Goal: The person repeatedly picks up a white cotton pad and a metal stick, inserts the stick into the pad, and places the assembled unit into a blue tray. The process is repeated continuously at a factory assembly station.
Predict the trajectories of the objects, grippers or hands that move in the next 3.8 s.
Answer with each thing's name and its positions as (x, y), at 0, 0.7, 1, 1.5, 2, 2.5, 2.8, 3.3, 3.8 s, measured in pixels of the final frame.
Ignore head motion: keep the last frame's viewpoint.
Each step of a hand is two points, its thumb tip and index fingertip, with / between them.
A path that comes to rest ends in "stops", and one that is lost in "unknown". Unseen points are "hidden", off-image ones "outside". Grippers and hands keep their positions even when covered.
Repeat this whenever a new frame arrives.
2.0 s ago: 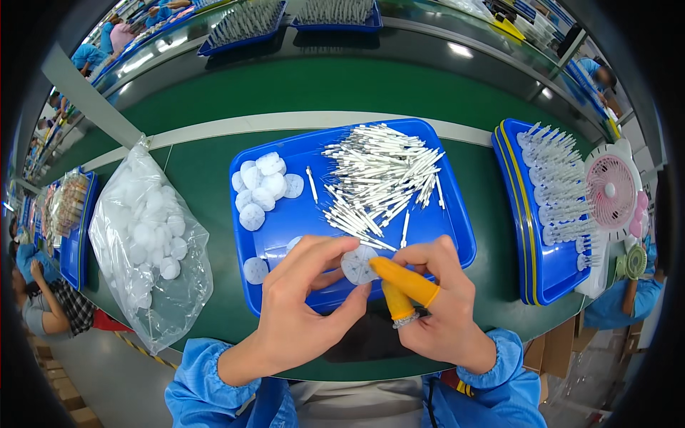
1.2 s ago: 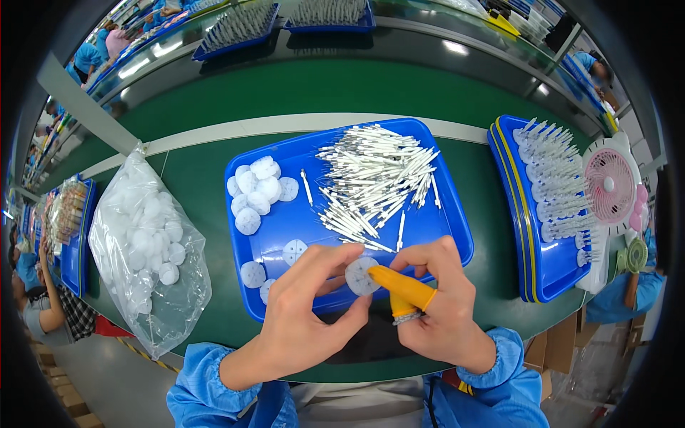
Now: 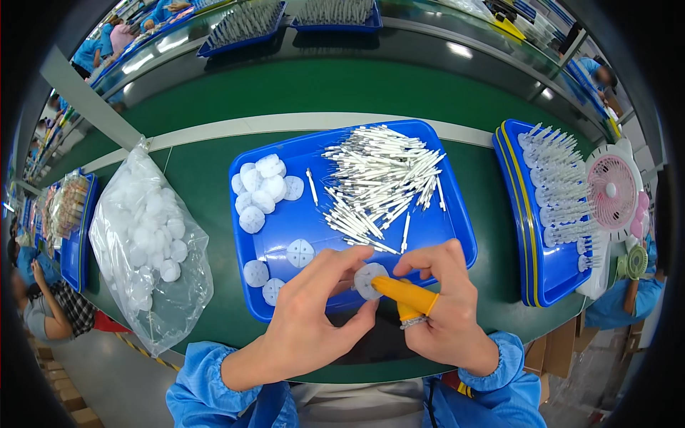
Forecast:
white round pad with sticks inserted: (371, 281) (371, 282) (377, 283) (558, 265) (573, 247) (587, 262) stops
white round pad: (300, 254) (300, 254) (300, 254) (300, 254) (290, 255) (305, 243) (327, 254) (345, 261) (350, 266)
white stick with metal tip: (406, 232) (406, 232) (406, 232) (406, 232) (406, 232) (406, 232) (406, 254) (367, 279) (372, 273)
left hand: (368, 305)/(369, 250) (368, 304)/(370, 252) (371, 313)/(369, 249) (299, 252)/(295, 224) (298, 256)/(282, 247) (304, 245)/(304, 226) (322, 259)/(319, 249) (340, 272)/(339, 253) (350, 274)/(350, 259)
right hand: (411, 312)/(388, 283) (404, 317)/(378, 286) (407, 304)/(397, 272) (573, 266)/(573, 257) (588, 243)/(593, 235) (416, 255)/(408, 246) (420, 260)/(412, 252) (386, 305)/(365, 272) (397, 302)/(386, 279)

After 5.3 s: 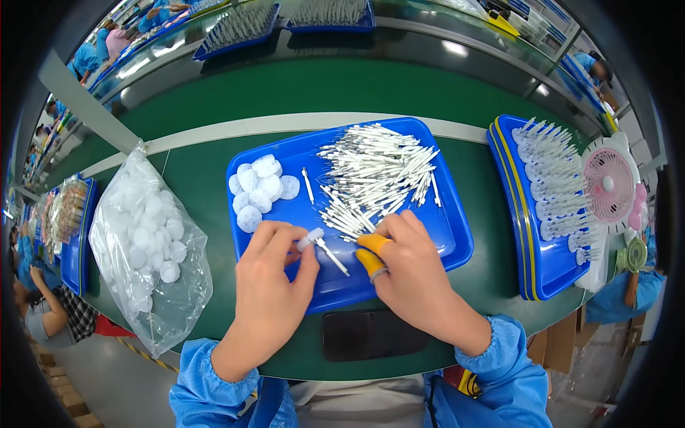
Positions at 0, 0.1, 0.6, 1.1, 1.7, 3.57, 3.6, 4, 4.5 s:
white round pad: (310, 239) (308, 237) (340, 261) (340, 261) (338, 258) (344, 260) (344, 260) (339, 258) (339, 258)
white stick with metal tip: (333, 257) (330, 258) (361, 290) (362, 267) (363, 280) (356, 290) (357, 290) (362, 277) (363, 278)
white stick with metal tip: hidden (344, 232) (360, 276) (361, 262) (361, 268) (364, 287) (365, 287) (362, 267) (361, 266)
white stick with metal tip: hidden (348, 238) (348, 238) (348, 238) (348, 238) (362, 267) (362, 266) (362, 260) (361, 259)
left hand: (306, 249)/(306, 238) (304, 246)/(304, 236) (339, 269)/(339, 254) (343, 273)/(331, 262) (341, 265)/(334, 257) (341, 268)/(343, 254) (342, 269)/(343, 253) (341, 267)/(332, 257) (341, 268)/(333, 260)
right hand: (376, 266)/(367, 252) (377, 259)/(371, 248) (391, 302)/(368, 274) (392, 293)/(374, 267) (389, 299)/(368, 265) (388, 288)/(364, 264) (388, 285)/(364, 261) stops

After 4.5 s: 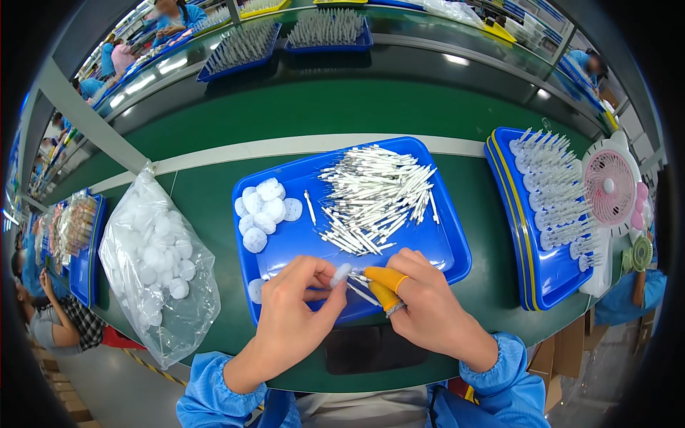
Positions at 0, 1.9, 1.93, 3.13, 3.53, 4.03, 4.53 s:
white stick with metal tip: (363, 294) (351, 310) (353, 309) hidden hidden hidden hidden
white stick with metal tip: (362, 282) (359, 307) (361, 304) hidden hidden hidden hidden
white stick with metal tip: (361, 276) (366, 303) (368, 300) hidden hidden hidden hidden
left hand: (343, 285)/(334, 277) (339, 287)/(339, 273) (340, 287)/(339, 273) (346, 298)/(342, 282) (354, 296)/(344, 259) stops
right hand: (386, 297)/(367, 274) (391, 312)/(373, 290) (392, 311)/(374, 288) (375, 306)/(357, 287) (392, 304)/(371, 276) (394, 319)/(365, 290) (398, 320)/(371, 289)

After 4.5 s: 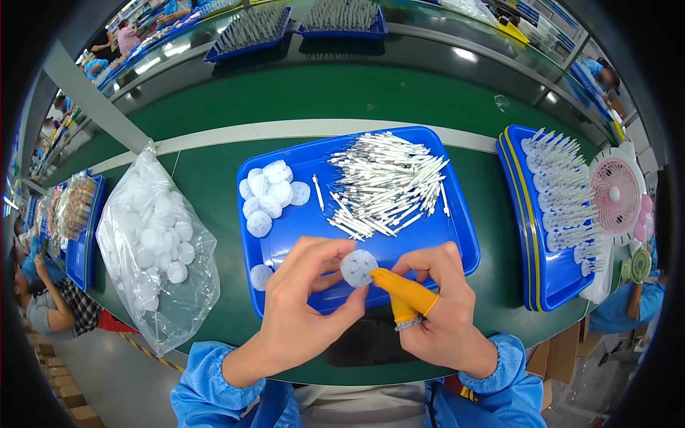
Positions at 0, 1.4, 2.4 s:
white round pad: (359, 267) (367, 280) (369, 280)
left hand: (360, 290)/(354, 246) (363, 303)/(364, 254) (368, 302)/(365, 252)

